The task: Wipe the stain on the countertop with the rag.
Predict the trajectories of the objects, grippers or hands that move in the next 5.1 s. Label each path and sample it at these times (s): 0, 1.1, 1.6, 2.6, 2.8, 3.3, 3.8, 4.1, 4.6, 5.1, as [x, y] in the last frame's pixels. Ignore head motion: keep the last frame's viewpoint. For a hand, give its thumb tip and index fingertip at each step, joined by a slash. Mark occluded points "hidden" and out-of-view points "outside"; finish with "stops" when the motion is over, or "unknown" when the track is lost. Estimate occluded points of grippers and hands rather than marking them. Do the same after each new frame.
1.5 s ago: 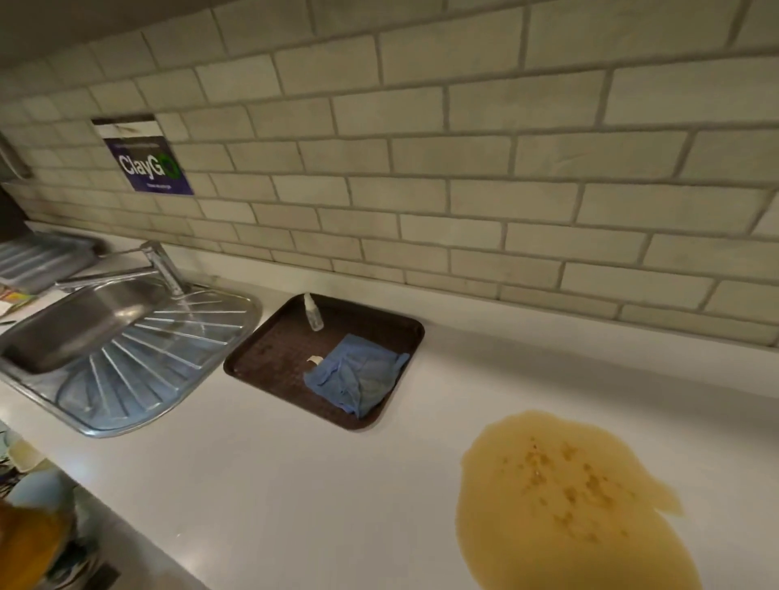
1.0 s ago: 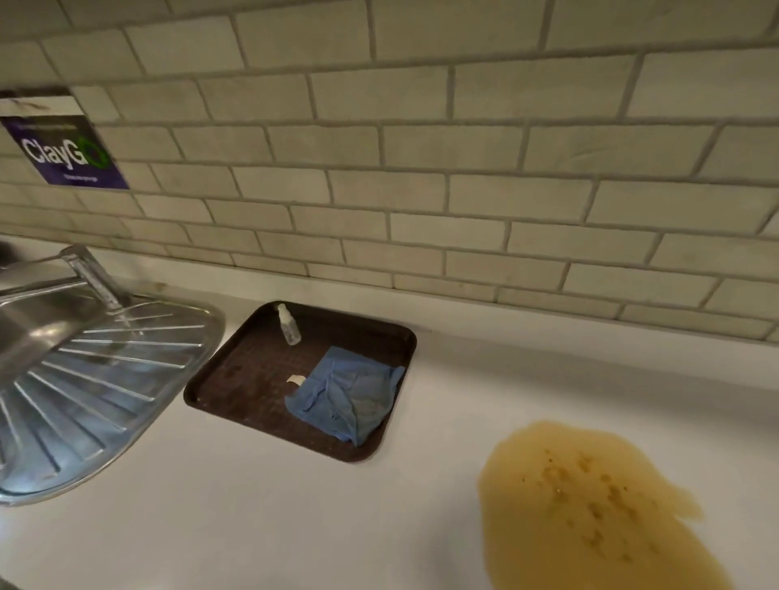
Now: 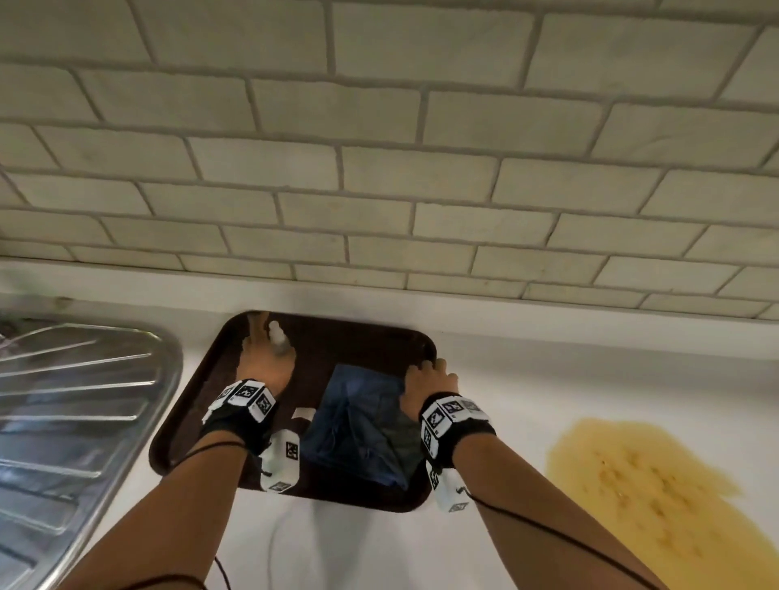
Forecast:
small clear spray bottle: [279, 341] [472, 459] [618, 522] [637, 496] [627, 486] [638, 470] [582, 417] [551, 432] [552, 450] [509, 481]
blue rag: [362, 425] [555, 521] outside outside outside [778, 548] [667, 440] [685, 494] [610, 438] [643, 457]
left hand: [289, 342]/[265, 317] [502, 458]/[517, 409] [688, 557]/[717, 516] [710, 530]/[735, 480] [704, 519]/[712, 463] [693, 493]/[696, 463] [629, 428]/[630, 404] [604, 442]/[602, 410] [608, 458]/[603, 414] [559, 489]/[554, 438]
right hand: [403, 393]/[412, 373] [602, 475]/[583, 475] outside outside outside outside/[755, 513] [660, 459]/[655, 418] [698, 536]/[660, 480] [603, 464]/[591, 421] [625, 478]/[619, 435]

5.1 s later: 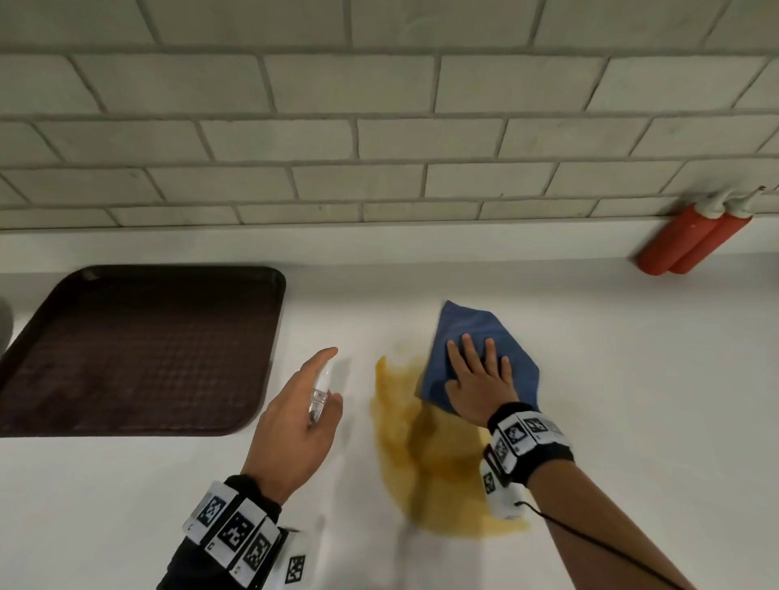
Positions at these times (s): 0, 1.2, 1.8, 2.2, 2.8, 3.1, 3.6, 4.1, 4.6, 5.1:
small clear spray bottle: [320, 394] [336, 423] [374, 430] [337, 454] [256, 463] [243, 456] [281, 464] [413, 489] [404, 472] [343, 437]
blue rag: [478, 359] [493, 456] [525, 477] [528, 417] [423, 396] [351, 464] [451, 481] [599, 517] [551, 420] [512, 412]
left hand: [337, 392]/[335, 347] [356, 426]/[361, 387] [393, 435]/[393, 390] [358, 452]/[356, 409] [279, 457]/[272, 406] [263, 455]/[264, 405] [305, 464]/[307, 415] [436, 492]/[443, 444] [424, 476]/[426, 425] [368, 437]/[367, 392]
right hand: [449, 378]/[452, 341] [464, 489]/[464, 428] [494, 524]/[488, 465] [487, 434]/[496, 392] [374, 416]/[395, 378] [305, 502]/[318, 459] [401, 508]/[420, 474] [544, 533]/[556, 490] [499, 435]/[512, 395] [466, 431]/[481, 391]

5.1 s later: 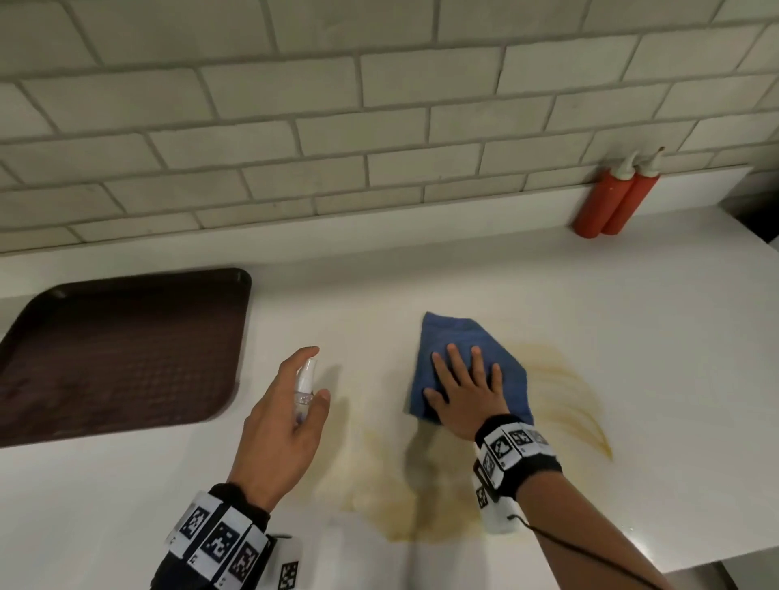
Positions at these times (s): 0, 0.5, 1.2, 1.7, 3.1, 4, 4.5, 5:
small clear spray bottle: [303, 393] [318, 375] [367, 373] [419, 389] [426, 410] [295, 416] [194, 426] [192, 442]
blue rag: [467, 369] [449, 359] [561, 352] [572, 440] [618, 418] [473, 408] [376, 411] [324, 469]
left hand: [326, 392]/[321, 352] [339, 375]/[335, 336] [387, 376]/[386, 336] [437, 392]/[439, 350] [437, 412]/[441, 389] [306, 419]/[312, 390] [213, 419]/[212, 388] [216, 437]/[216, 400]
right hand: [427, 390]/[439, 355] [412, 378]/[422, 344] [516, 360]/[531, 333] [530, 459]/[534, 429] [578, 432]/[582, 391] [430, 429]/[442, 389] [332, 442]/[349, 402] [283, 514]/[293, 468]

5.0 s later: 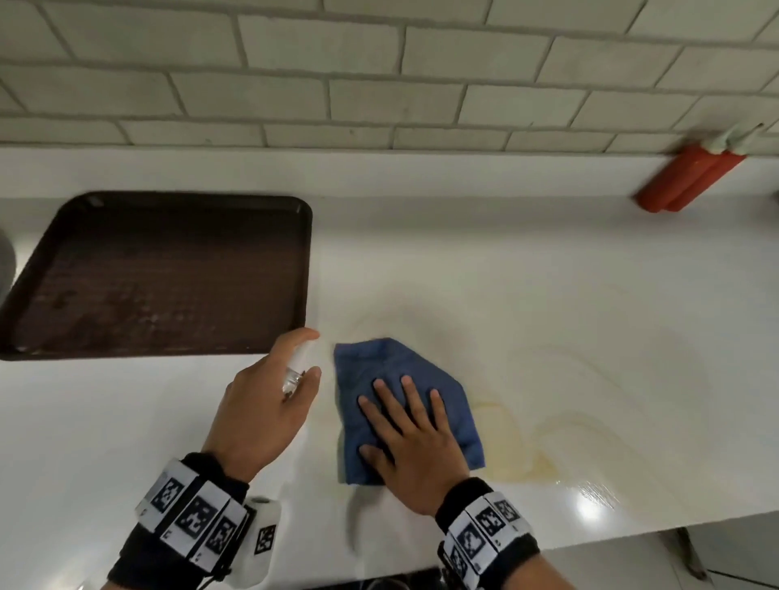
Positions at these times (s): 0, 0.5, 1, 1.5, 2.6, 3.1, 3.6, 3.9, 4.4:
small clear spray bottle: [296, 371] [387, 370] [438, 360] [392, 322] [296, 345] [295, 350] [321, 340] [354, 320] [480, 301]
blue rag: [402, 409] [572, 430] [597, 307] [471, 368] [358, 342] [400, 356] [400, 299] [465, 271] [642, 387]
left hand: [319, 368]/[318, 331] [408, 370]/[411, 336] [455, 364]/[455, 329] [413, 325]/[406, 287] [323, 348]/[318, 309] [321, 354]/[317, 314] [345, 344]/[345, 305] [377, 323]/[377, 288] [498, 305]/[496, 272]
right hand: [366, 447]/[368, 406] [532, 456]/[534, 421] [556, 316]/[566, 290] [437, 404]/[433, 372] [370, 328]/[364, 330] [436, 322]/[439, 299] [377, 315]/[379, 285] [443, 279]/[445, 255] [617, 407]/[615, 384]

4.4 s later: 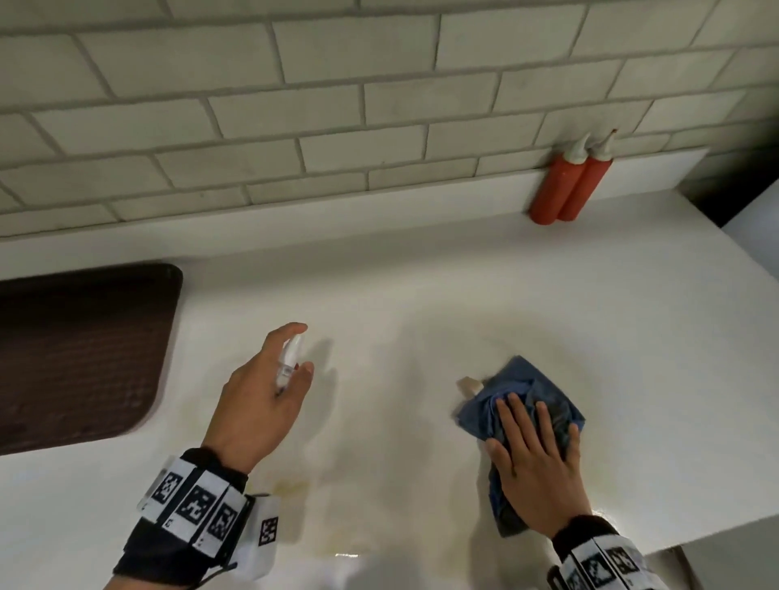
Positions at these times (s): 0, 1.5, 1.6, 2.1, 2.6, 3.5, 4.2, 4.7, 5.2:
small clear spray bottle: [287, 362] [368, 369] [376, 378] [424, 467] [367, 470] [101, 485] [82, 523] [152, 553] outside
blue rag: [520, 420] [576, 420] [568, 402] [560, 468] [526, 500] [304, 364] [333, 431] [477, 508] [382, 446]
left hand: [309, 364]/[306, 329] [387, 372]/[386, 334] [397, 382]/[397, 343] [440, 468]/[447, 437] [386, 468]/[389, 427] [128, 471]/[128, 431] [112, 517]/[110, 462] [180, 549]/[172, 491] outside/[168, 554]
right hand: [491, 447]/[499, 417] [556, 437]/[553, 408] [548, 415]/[548, 380] [539, 489]/[536, 448] [498, 551]/[499, 505] [277, 383]/[287, 350] [310, 464]/[324, 423] [448, 543]/[460, 489] [352, 476]/[362, 427]

